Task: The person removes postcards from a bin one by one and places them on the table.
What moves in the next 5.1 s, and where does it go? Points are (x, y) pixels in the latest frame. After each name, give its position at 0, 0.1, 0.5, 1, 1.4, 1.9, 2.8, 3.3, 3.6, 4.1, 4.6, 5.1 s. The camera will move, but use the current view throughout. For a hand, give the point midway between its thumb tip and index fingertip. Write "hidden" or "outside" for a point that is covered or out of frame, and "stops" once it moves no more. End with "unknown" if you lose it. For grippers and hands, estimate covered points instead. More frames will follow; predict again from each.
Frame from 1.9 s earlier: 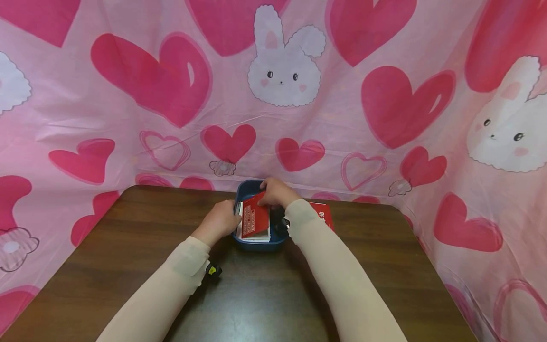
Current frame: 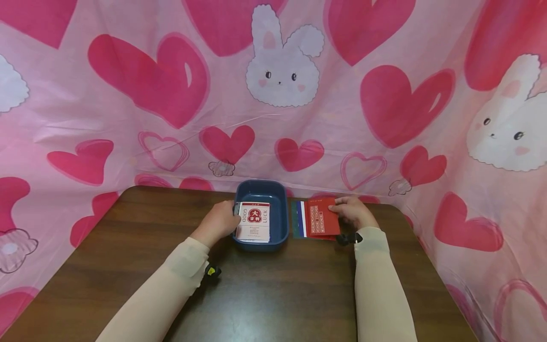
white and red Good Luck postcard: (254, 221) (254, 221) (254, 221) (254, 221) (254, 221) (254, 221) (254, 221) (249, 225) (249, 221) (253, 209) (276, 193) (317, 203)
right hand: (332, 208) (331, 209) (331, 213) (332, 212) (329, 204) (308, 190) (261, 196) (257, 212) (260, 211) (257, 195) (282, 182) (323, 192)

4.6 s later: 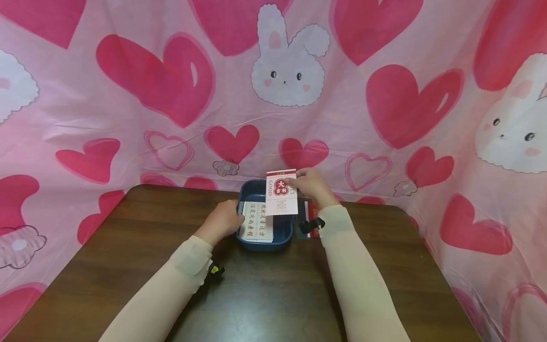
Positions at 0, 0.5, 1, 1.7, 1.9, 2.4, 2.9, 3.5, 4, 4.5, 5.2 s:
white and red Good Luck postcard: (281, 193) (322, 203) (331, 215) (328, 220) stops
right hand: (287, 182) (327, 192) (338, 207) (336, 214) (337, 215) (337, 217) (326, 205) (279, 196) (261, 197) (260, 211) (263, 201)

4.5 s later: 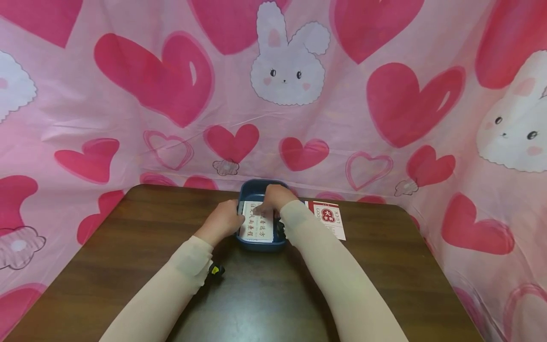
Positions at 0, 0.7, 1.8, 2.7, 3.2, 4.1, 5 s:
cream postcard with calligraphy: (257, 221) (258, 216) (317, 197) (335, 216) (334, 219) stops
right hand: (260, 211) (263, 201) (323, 184) (341, 206) (340, 211) (341, 216) (316, 197)

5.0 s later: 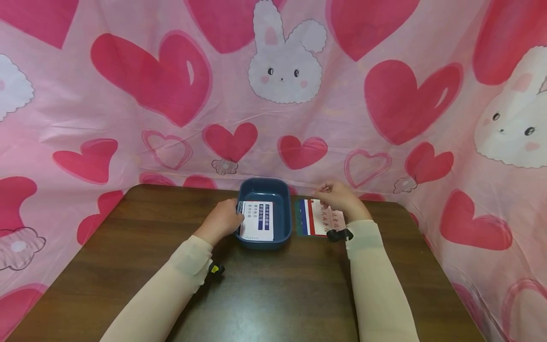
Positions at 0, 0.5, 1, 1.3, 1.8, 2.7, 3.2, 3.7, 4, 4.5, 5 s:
white postcard with blue text bars: (257, 221) (257, 221) (257, 221) (257, 221) (258, 220) (267, 206) (293, 198) (327, 201) (335, 208) (334, 214) (333, 217)
right hand: (315, 195) (285, 190) (264, 196) (260, 207) (261, 211) (269, 193) (297, 187) (332, 192) (342, 201) (341, 208) (341, 212)

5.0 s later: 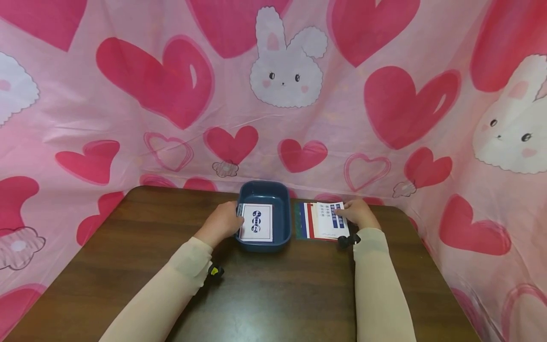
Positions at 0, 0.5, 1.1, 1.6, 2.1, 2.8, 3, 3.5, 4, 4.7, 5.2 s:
white bordered postcard with blue circles: (256, 222) (256, 222) (256, 222) (256, 222) (256, 222) (257, 222) (258, 221) (258, 215) (262, 209) (281, 202) (310, 197)
right hand: (340, 215) (342, 217) (327, 197) (282, 190) (262, 204) (260, 211) (262, 210) (263, 201) (266, 199) (285, 193) (315, 189)

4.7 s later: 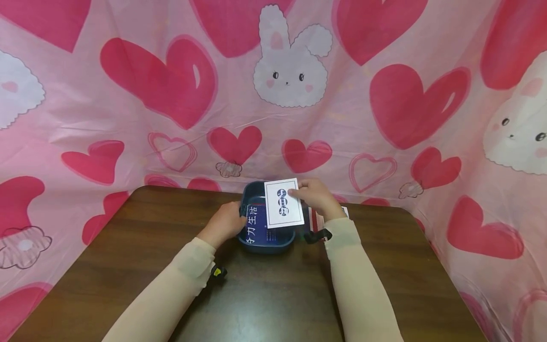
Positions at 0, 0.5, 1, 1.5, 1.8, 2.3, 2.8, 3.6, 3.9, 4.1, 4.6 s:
white bordered postcard with blue circles: (284, 203) (313, 198) (343, 212) (341, 220) stops
right hand: (289, 194) (320, 190) (351, 206) (349, 216) (349, 215) (350, 218) (352, 217) (310, 192) (286, 194) (273, 196) (264, 209)

